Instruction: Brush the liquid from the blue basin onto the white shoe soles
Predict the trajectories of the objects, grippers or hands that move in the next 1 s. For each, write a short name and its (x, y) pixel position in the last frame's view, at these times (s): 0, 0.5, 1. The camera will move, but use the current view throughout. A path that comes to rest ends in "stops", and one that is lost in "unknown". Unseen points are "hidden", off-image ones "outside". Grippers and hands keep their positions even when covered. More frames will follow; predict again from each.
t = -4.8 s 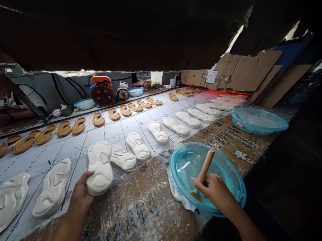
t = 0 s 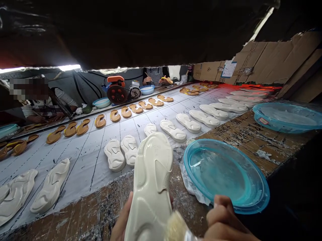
white shoe sole: hidden (146, 184) (130, 167)

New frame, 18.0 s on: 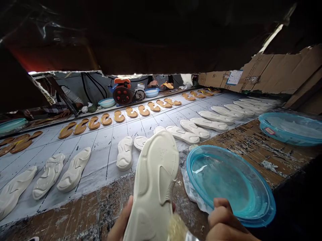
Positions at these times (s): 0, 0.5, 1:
white shoe sole: hidden (154, 185) (130, 167)

